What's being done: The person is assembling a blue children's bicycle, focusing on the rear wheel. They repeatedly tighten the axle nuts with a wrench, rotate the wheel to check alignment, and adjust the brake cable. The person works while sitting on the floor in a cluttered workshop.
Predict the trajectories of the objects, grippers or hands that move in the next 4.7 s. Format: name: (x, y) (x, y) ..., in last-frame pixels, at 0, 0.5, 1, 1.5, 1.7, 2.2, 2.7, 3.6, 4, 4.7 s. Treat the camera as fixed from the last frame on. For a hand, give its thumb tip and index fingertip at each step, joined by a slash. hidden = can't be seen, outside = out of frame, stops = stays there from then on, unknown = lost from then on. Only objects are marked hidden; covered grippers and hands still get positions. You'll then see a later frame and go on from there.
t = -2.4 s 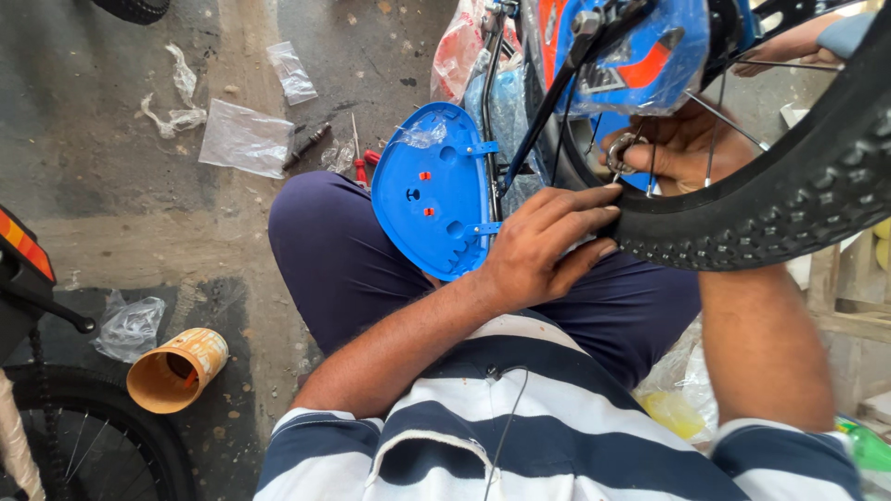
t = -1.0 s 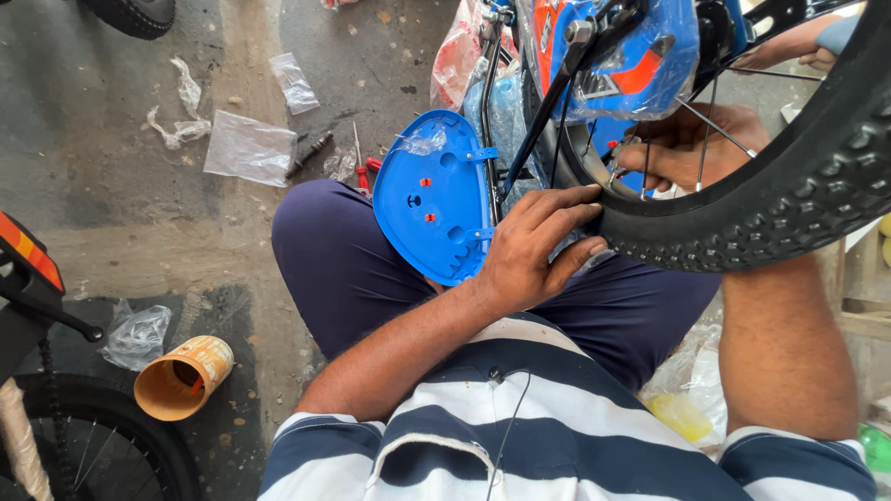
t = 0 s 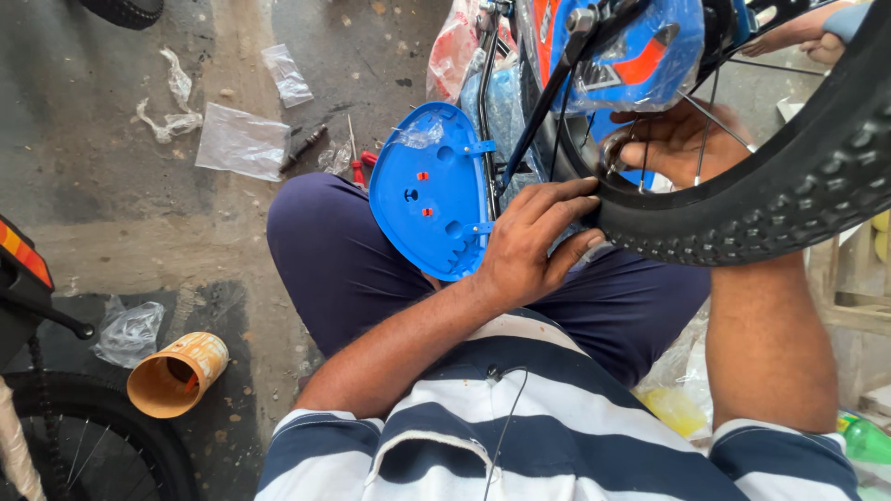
bicycle rear wheel with knobby black tire: (735, 136) (734, 136) (737, 137) (733, 135) (733, 138) (715, 165) (733, 152) (732, 149) (732, 151) (745, 142)
left hand: (599, 238)/(592, 199) (600, 240)/(593, 200) (594, 239)/(594, 202) (596, 237)/(591, 202) (597, 237)/(590, 201) (594, 241)/(592, 205) (595, 243)/(592, 206) (595, 241)/(590, 205) (595, 239)/(591, 203) (646, 271)/(657, 201)
right hand: (625, 149)/(624, 112) (619, 153)/(634, 115) (616, 161)/(626, 108) (622, 148)/(621, 115) (633, 130)/(628, 115) (623, 148)/(621, 132) (622, 155)/(630, 134) (620, 152)/(630, 125) (625, 156)/(638, 102) (614, 141)/(633, 119)

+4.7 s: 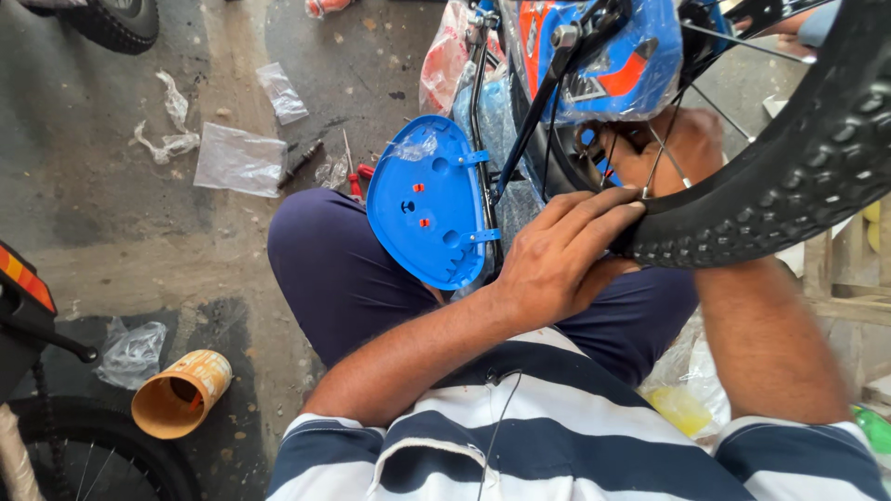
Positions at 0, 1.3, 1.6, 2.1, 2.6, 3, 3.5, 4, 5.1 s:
round metal spoke wrench: (589, 141) (596, 147) (593, 142) (607, 154) (619, 164) (612, 165) (620, 159) (614, 156) (602, 164)
left hand: (638, 268)/(643, 198) (629, 265)/(610, 212) (630, 262)/(613, 206) (639, 268)/(630, 185) (591, 252)/(594, 192) (591, 251)/(592, 192) (593, 253)/(592, 194) (593, 252)/(591, 191) (586, 249)/(586, 189)
right hand: (598, 141)/(616, 119) (605, 149)/(611, 134) (599, 146)/(603, 94) (614, 106)/(631, 89) (631, 163)/(631, 141) (620, 165)/(618, 123) (632, 165)/(626, 131) (625, 164)/(620, 136) (610, 162)/(614, 114)

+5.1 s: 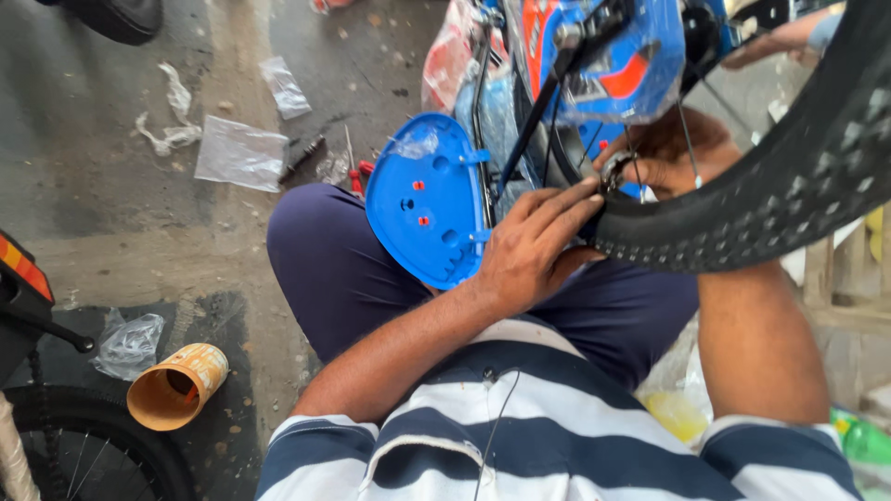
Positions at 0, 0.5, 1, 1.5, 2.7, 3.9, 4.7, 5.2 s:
round metal spoke wrench: (615, 167) (618, 159) (622, 166) (627, 165) (616, 174) (638, 159) (639, 163) (642, 155)
left hand: (596, 253)/(598, 192) (599, 254)/(599, 193) (597, 253)/(598, 192) (612, 163)/(603, 148) (618, 136)/(616, 132) (663, 177)/(621, 157) (623, 263)/(617, 194) (620, 125)/(616, 119)
right hand: (624, 165)/(630, 118) (642, 149)/(628, 128) (632, 173)/(632, 140) (633, 171)/(632, 127) (636, 176)/(636, 142) (699, 175)/(675, 151) (661, 166)/(654, 148) (649, 170)/(641, 135)

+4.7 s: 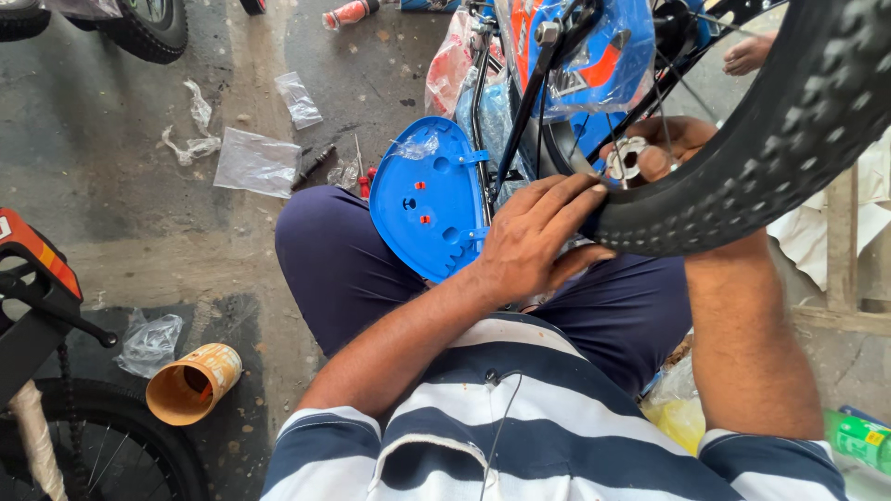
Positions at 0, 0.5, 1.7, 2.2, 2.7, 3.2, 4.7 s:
round metal spoke wrench: (626, 159) (628, 149) (623, 146) (612, 146) (608, 155) (625, 147) (606, 144)
bicycle rear wheel with knobby black tire: (713, 131) (718, 125) (730, 78) (725, 52) (714, 84) (705, 110) (652, 194)
left hand: (611, 254)/(602, 186) (604, 119)/(602, 115) (644, 161)/(642, 129) (642, 154)/(614, 137) (589, 249)/(576, 175) (616, 188)/(601, 158) (591, 135)/(585, 128)
right hand: (647, 161)/(641, 144) (635, 163)/(627, 131) (612, 255)/(636, 210) (646, 225)/(649, 179) (624, 154)/(632, 120) (639, 154)/(633, 119) (574, 167)/(572, 136)

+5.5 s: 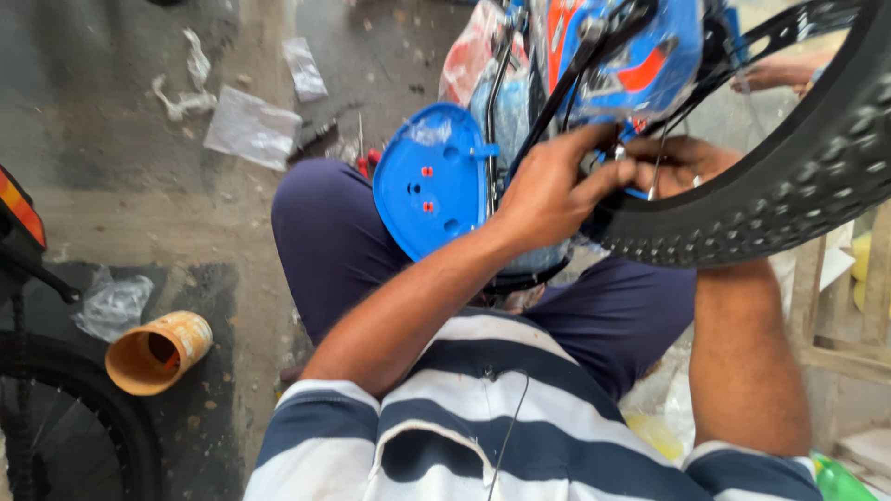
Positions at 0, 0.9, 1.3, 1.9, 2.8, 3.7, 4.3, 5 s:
bicycle rear wheel with knobby black tire: (731, 136) (782, 55) outside outside (808, 149) (854, 137) (858, 104) (666, 66)
left hand: (620, 168)/(615, 133) (641, 147)/(629, 126) (809, 165)/(754, 9) (772, 147)/(718, 32) (783, 152)/(755, 41) (825, 115)/(798, 19) (856, 117)/(814, 2) (547, 194)/(521, 137)
right hand: (651, 173)/(645, 152) (607, 170)/(600, 157) (606, 173)/(608, 155) (620, 139)/(623, 115) (648, 115)/(618, 91) (611, 160)/(616, 134) (621, 174)/(633, 137) (618, 150)/(631, 104)

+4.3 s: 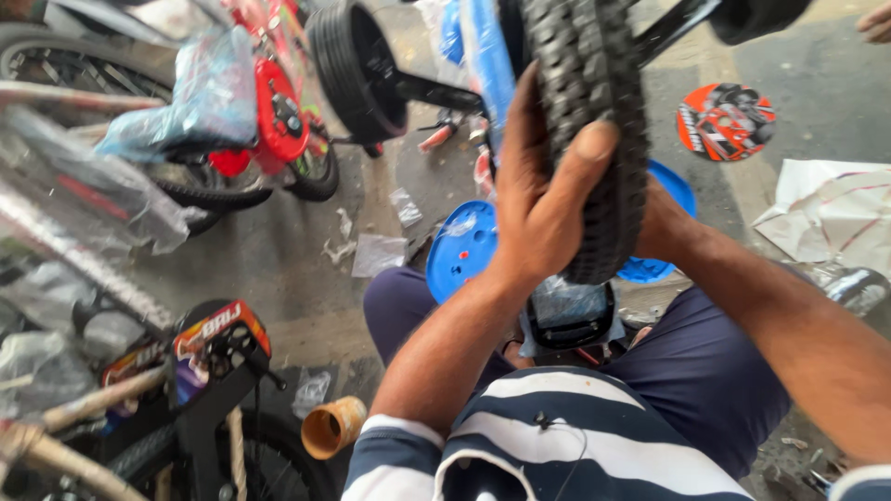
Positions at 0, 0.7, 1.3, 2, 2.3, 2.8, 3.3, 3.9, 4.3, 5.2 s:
bicycle rear wheel with knobby black tire: (588, 128) (509, 144) (555, 117) (521, 139) (542, 127) (524, 133) (539, 133) (499, 150) stops
left hand: (599, 135)/(551, 69) (497, 251)/(476, 214) (480, 99)/(468, 63) (491, 219)/(490, 174) (479, 155)/(470, 107) (500, 204)/(495, 153) (475, 131)/(440, 83) (477, 250)/(471, 224) (488, 258)/(486, 237) (498, 261)/(497, 251)
right hand: (572, 209)/(564, 177) (592, 181)/(592, 139) (559, 178)/(573, 131) (554, 180)/(574, 131) (555, 180)/(575, 131) (556, 176)/(575, 132) (556, 180)/(576, 138) (561, 179)/(578, 136) (564, 179)/(576, 143) (559, 178)/(571, 146)

